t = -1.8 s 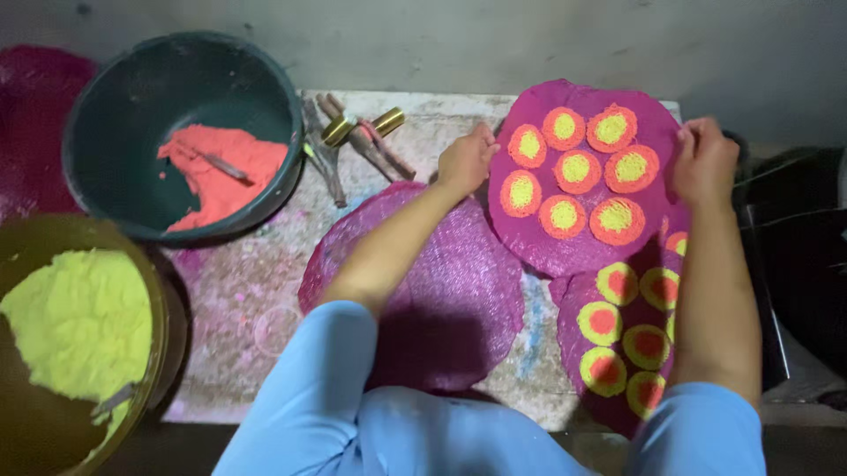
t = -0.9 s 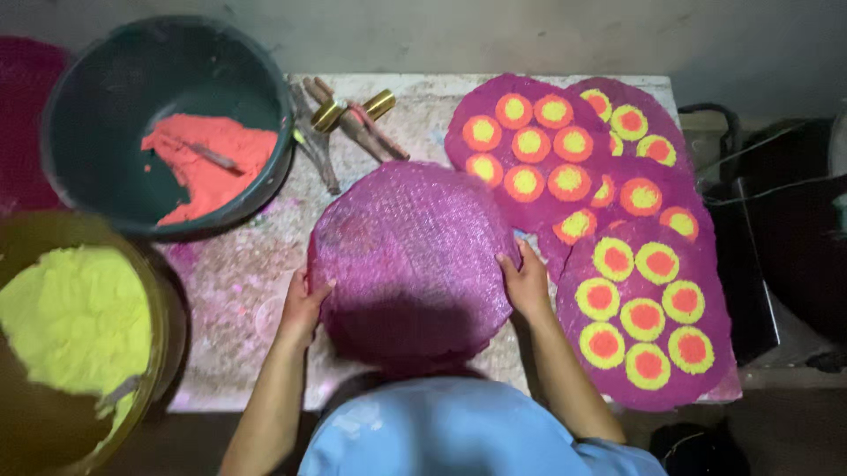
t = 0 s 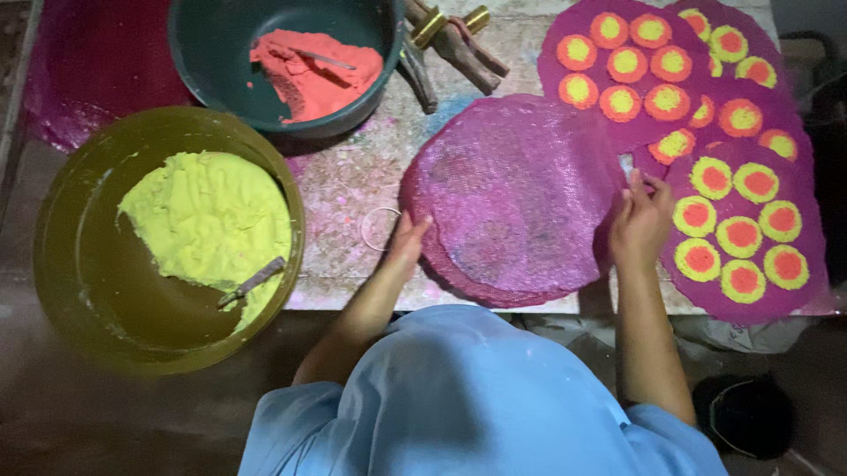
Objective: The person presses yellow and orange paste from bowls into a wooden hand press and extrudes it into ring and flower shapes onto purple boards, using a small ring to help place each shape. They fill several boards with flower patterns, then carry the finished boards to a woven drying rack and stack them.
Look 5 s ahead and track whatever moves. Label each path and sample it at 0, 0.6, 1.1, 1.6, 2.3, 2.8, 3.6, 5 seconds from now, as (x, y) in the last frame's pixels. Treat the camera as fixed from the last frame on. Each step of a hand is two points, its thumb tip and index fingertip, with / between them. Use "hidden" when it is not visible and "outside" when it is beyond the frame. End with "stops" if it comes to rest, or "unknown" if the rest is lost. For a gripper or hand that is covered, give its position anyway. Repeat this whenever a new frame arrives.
round purple mesh mat: (516, 198) (524, 149) (518, 187) (498, 184) stops
small white ring: (383, 230) (383, 230) (383, 230) (383, 230) (456, 228) (462, 204) stops
wooden hand press with brass barrel: (416, 56) (416, 56) (416, 56) (416, 56) (469, 27) (380, 313) (172, 289) (112, 276)
flat spatula with yellow paste: (251, 282) (251, 282) (251, 282) (251, 282) (251, 282) (251, 282) hidden (218, 237)
left hand: (434, 207)/(423, 191) (447, 195)/(423, 176) (429, 208)/(429, 179) (376, 231)/(365, 207) (444, 213)/(437, 206) (362, 323)/(382, 299) (143, 323)/(175, 276) (59, 275)/(60, 253)
right hand: (630, 189)/(631, 172) (548, 227)/(530, 216) (526, 282)/(518, 265) (444, 105)/(451, 86) (479, 72)/(507, 47) (445, 327)/(451, 268) (227, 135)/(191, 156) (253, 221)/(243, 221)

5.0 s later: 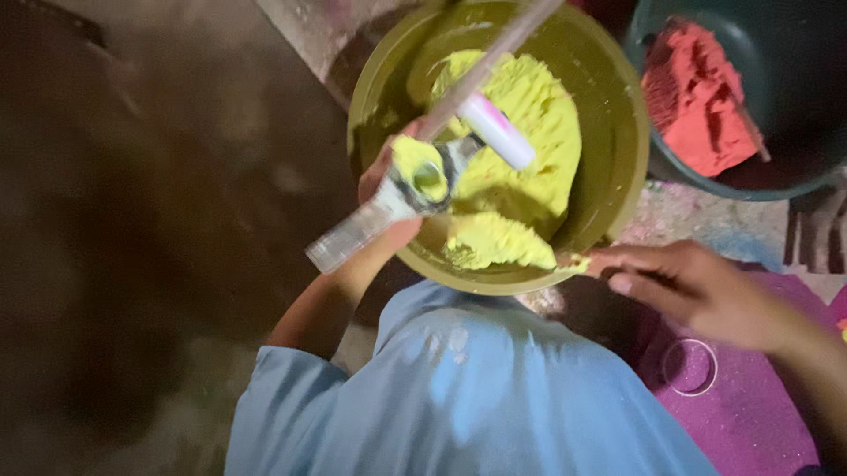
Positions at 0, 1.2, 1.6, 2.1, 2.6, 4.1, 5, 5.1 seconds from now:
wooden hand press with brass barrel: (423, 175) (448, 117) (445, 112) (441, 154) (441, 139) (712, 377) outside outside
flat spatula with yellow paste: (562, 262) (528, 114) (498, 168) (500, 175) (498, 146) hidden (521, 269) (521, 269)
left hand: (422, 162)/(428, 135) (462, 127)/(410, 30) (442, 94)/(426, 67) (451, 168)/(464, 137) (454, 149)/(459, 96) (633, 357)/(656, 346) outside (827, 379)/outside
right hand: (607, 284)/(583, 262) (557, 187)/(552, 156) (552, 206)/(537, 188) (578, 219)/(565, 195) (574, 217)/(560, 192) outside outside outside

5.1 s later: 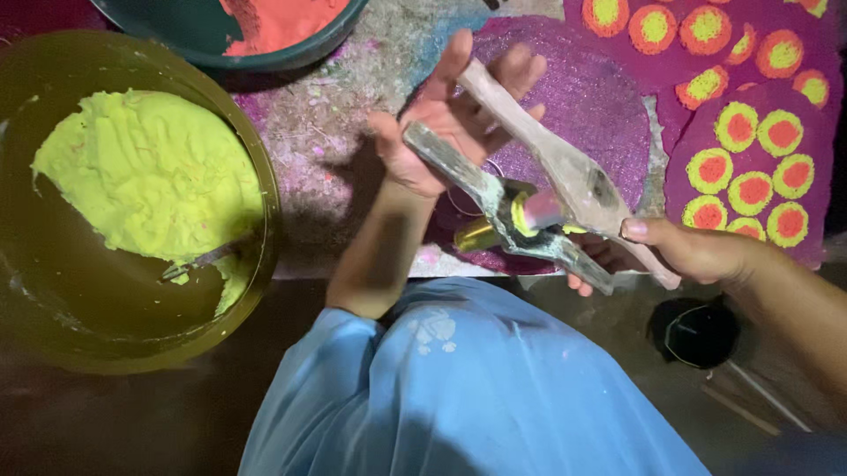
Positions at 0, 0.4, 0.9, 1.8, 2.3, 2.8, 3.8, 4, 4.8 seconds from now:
small white ring: (476, 188) (476, 188) (476, 188) (476, 188) (479, 189) (173, 160) (464, 131) stops
wooden hand press with brass barrel: (540, 198) (512, 168) (508, 163) (617, 185) (688, 216) (683, 204) (545, 168) (507, 126) (491, 85)
left hand: (375, 127)/(469, 33) (391, 92)/(411, 85) (400, 95)/(427, 91) (490, 174)/(475, 118) (478, 224)/(490, 146) (127, 195)/(152, 139) (448, 76)/(480, 45) (377, 18)/(436, 19) (380, 3)/(399, 25)
right hand: (629, 218)/(570, 247) (574, 190)/(568, 242) (561, 193)/(579, 237) (687, 229)/(634, 247) (726, 304)/(646, 245) (729, 280)/(647, 228) (592, 213)/(559, 237) (568, 144)/(548, 196) (526, 112)/(556, 124)

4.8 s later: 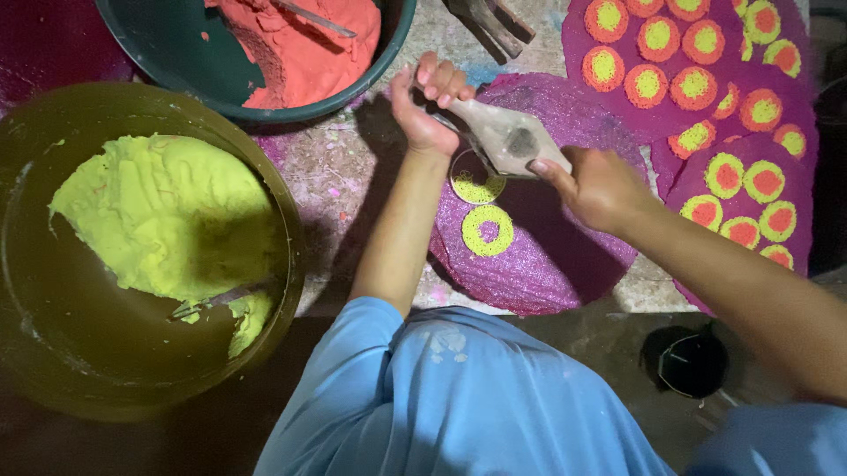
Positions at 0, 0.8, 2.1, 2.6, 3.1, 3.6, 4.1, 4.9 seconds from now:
small white ring: (476, 176) (476, 173) (520, 115) stops
wooden hand press with brass barrel: (506, 139) (656, 156) (429, 409) (210, 365) (81, 294) (126, 296) (83, 315) (75, 331)
flat spatula with yellow paste: (222, 299) (222, 299) (222, 299) (222, 299) (222, 299) (222, 299) (222, 299) (221, 280)
left hand: (405, 64)/(421, 83) (464, 187)/(474, 118) (442, 361)/(451, 348) (158, 354)/(184, 332) (164, 293)/(185, 302) (164, 331)/(160, 314) (129, 328)/(101, 310) (112, 318)/(43, 304)
right hand: (538, 165)/(564, 173) (703, 210)/(656, 240) (529, 426)/(545, 346) (350, 383)/(349, 339) (102, 232)/outside (121, 222)/(86, 227) (202, 246)/(190, 236) (276, 255)/(241, 253)

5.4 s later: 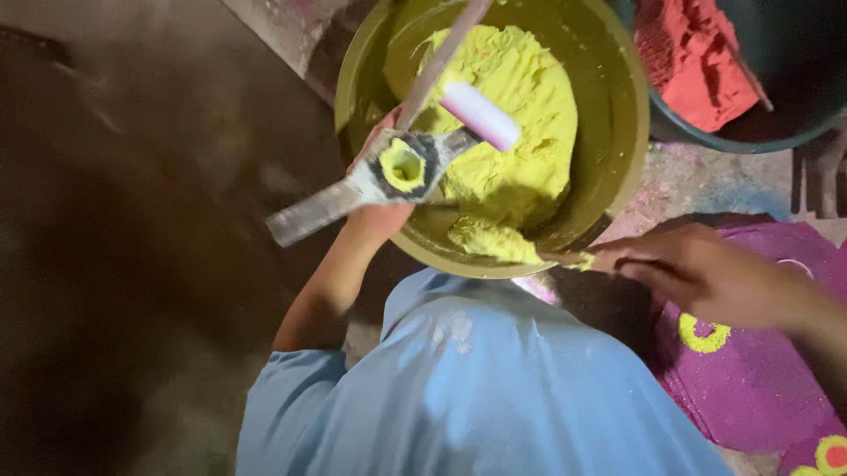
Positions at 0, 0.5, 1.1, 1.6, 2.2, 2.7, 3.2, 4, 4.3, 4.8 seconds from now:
round purple mesh mat: (761, 341) (761, 341) (761, 341) (761, 341) (761, 341) (761, 341) (761, 341) (761, 341) (742, 354) (756, 343)
wooden hand press with brass barrel: (408, 159) (468, 173) (442, 91) (462, 115) (456, 143) (378, 90) (722, 334) outside outside outside
flat spatula with yellow paste: (556, 258) (525, 216) (490, 168) (534, 162) (491, 151) (461, 211) (455, 223) stops
left hand: (429, 160)/(404, 110) (492, 194)/(499, 138) (456, 117)/(418, 35) (468, 119)/(440, 54) (458, 153)/(464, 83) (399, 142)/(395, 112) (646, 344)/(666, 315) (818, 386)/outside (778, 271)/(776, 269) (665, 326)/(667, 298)
right hand: (624, 272)/(592, 252) (545, 218)/(523, 188) (542, 205)/(532, 168) (581, 179)/(572, 170) (564, 202)/(560, 177) (547, 231)/(517, 181) outside outside/(776, 460) outside outside/(835, 471)

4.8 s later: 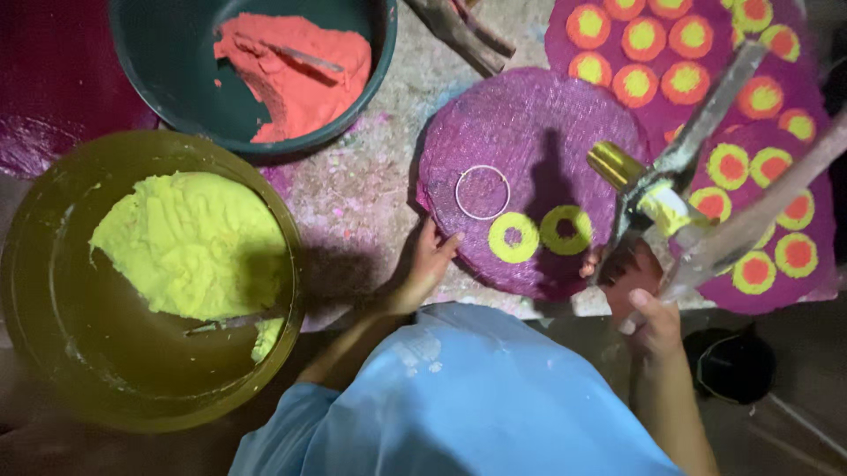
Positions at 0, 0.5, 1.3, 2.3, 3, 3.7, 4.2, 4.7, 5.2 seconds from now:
small white ring: (482, 192) (482, 192) (482, 192) (482, 192) (491, 166) (485, 154) (481, 145) stops
wooden hand press with brass barrel: (675, 205) (519, 245) (500, 167) (507, 181) (672, 183) (526, 128) (511, 119) (486, 114) (658, 132)
left hand: (464, 234)/(454, 210) (433, 152)/(491, 109) (402, 98)/(418, 91) (425, 98)/(455, 100) (487, 209)/(493, 124) (414, 41)/(457, 41) (422, 55)/(438, 66) (399, 43)/(414, 59) (495, 177)/(450, 109)
right hand: (637, 297)/(622, 240) (600, 273)/(539, 300) (560, 194)/(554, 247) (564, 216)/(570, 260) (730, 243)/(632, 243) (580, 144)/(573, 202) (553, 130)/(575, 176) (523, 135)/(541, 166) (703, 181)/(650, 197)

